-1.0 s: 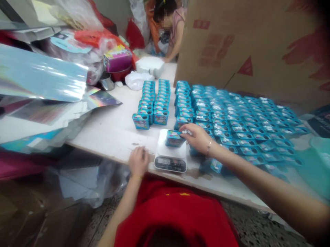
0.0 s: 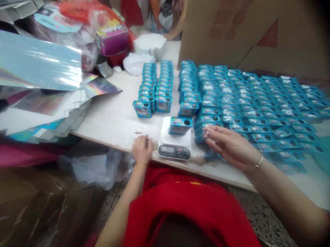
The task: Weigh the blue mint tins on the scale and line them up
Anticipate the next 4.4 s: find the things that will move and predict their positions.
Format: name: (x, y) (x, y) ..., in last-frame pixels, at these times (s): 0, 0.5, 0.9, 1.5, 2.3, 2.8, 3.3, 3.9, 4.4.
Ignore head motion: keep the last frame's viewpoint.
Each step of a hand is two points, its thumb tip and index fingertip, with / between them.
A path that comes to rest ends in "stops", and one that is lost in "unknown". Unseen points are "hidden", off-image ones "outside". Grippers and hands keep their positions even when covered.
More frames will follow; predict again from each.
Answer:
handful of white mints: (207, 134) (198, 123) (190, 149) (191, 140) (200, 158) (208, 172) (202, 159) (201, 146) (202, 157)
left hand: (150, 140)/(149, 137) (150, 140)/(149, 137) (177, 135)/(168, 114) (182, 132)/(191, 129) (180, 129)/(176, 115) (206, 175)/(208, 170) (201, 162)/(201, 162) (192, 120)/(194, 120) (198, 123)/(197, 124)
right hand: (207, 132)/(206, 131) (197, 114)/(199, 120) (190, 139)/(188, 143) (193, 131)/(191, 129) (198, 151)/(192, 147) (200, 161)/(196, 155) (197, 151)/(193, 144) (200, 139)/(197, 137) (200, 149)/(196, 146)

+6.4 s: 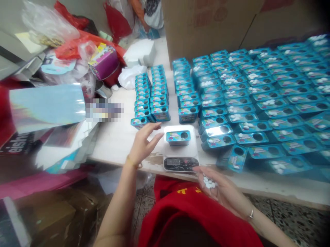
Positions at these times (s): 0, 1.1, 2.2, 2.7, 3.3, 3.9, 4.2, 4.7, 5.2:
blue mint tin: (189, 114) (188, 110) (188, 130) stops
handful of white mints: (209, 183) (205, 177) (216, 183) (224, 171) (221, 167) (219, 141) (237, 146) (266, 147) (222, 153)
left hand: (163, 135)/(163, 125) (186, 117)/(188, 110) (169, 133)/(169, 126) (164, 146)/(169, 145) (214, 167)/(218, 162) (198, 128)/(201, 128) (192, 124)/(195, 125) (168, 122)/(167, 119) (214, 157)/(224, 148)
right hand: (203, 169)/(195, 169) (198, 163)/(191, 167) (212, 170)/(204, 171) (219, 160)/(210, 160) (212, 151)/(208, 149) (220, 133)/(214, 127) (238, 137)/(232, 130) (269, 138)/(261, 125) (221, 139)/(212, 134)

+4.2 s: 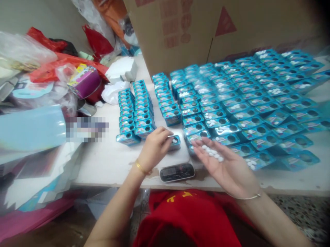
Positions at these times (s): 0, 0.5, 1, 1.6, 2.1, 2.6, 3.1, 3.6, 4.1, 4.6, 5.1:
handful of white mints: (212, 153) (235, 150) (201, 162) (198, 157) (213, 167) (205, 165) (197, 162) (218, 157) (222, 156) (205, 163) (203, 161)
left hand: (172, 137)/(175, 137) (150, 138)/(149, 135) (193, 167)/(200, 157) (182, 147)/(186, 145) (205, 164)/(209, 158) (217, 173)/(218, 173) (179, 146)/(181, 146) (157, 143)/(160, 139) (164, 148)/(165, 142) (199, 165)/(201, 157) (187, 153)/(187, 153)
right hand: (212, 144)/(206, 138) (236, 142)/(228, 131) (198, 148)/(189, 145) (198, 145)/(190, 143) (209, 152)/(199, 145) unknown

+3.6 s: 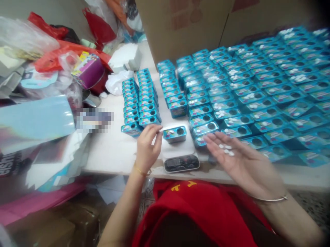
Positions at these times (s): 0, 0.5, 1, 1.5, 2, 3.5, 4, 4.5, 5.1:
blue mint tin: (175, 134) (175, 134) (175, 134) (176, 134) (176, 133) (130, 137) stops
blue mint tin: (178, 108) (178, 108) (178, 108) (178, 108) (178, 108) (178, 108) (177, 103) (175, 108) (176, 134)
handful of white mints: (226, 149) (231, 148) (212, 154) (209, 152) (233, 148) (203, 169) (206, 176) hidden hidden
left hand: (161, 133)/(165, 129) (169, 139)/(170, 132) (205, 156)/(207, 148) (193, 143)/(193, 143) (180, 133)/(179, 127) (195, 153)/(195, 144) (179, 110)/(179, 106) (181, 111)/(182, 112) (180, 139)/(180, 131)
right hand: (229, 140)/(219, 134) (234, 138)/(225, 133) (215, 141)/(204, 137) (209, 142)/(200, 138) (234, 137)/(226, 133) (202, 154)/(193, 165) (200, 164)/(194, 172) (199, 170)/(194, 178) (199, 184)/(197, 187)

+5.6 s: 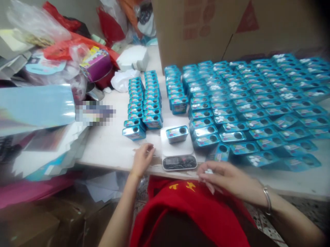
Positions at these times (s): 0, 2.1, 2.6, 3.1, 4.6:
handful of white mints: (209, 172) hidden hidden hidden (193, 122)

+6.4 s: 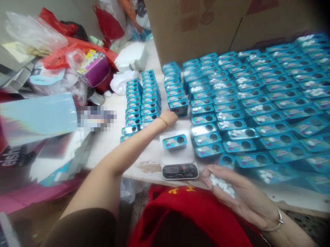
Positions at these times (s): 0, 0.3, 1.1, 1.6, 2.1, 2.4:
blue mint tin: (175, 142) (168, 141) (147, 136) (145, 135) stops
blue mint tin: (179, 106) (179, 106) (179, 106) (177, 105) (176, 136) (175, 143)
handful of white mints: (222, 185) (213, 182) (213, 201) (219, 195) (233, 196) (232, 205)
left hand: (172, 120)/(173, 122) (212, 157)/(210, 155) (144, 139)/(148, 134) (180, 111)/(181, 106) (180, 139)/(175, 139) (177, 150)/(173, 142)
right hand: (210, 170)/(206, 178) (209, 158)/(201, 172) (204, 182)/(197, 183) (210, 174)/(203, 179) (222, 177)/(213, 182) (221, 184)/(209, 186)

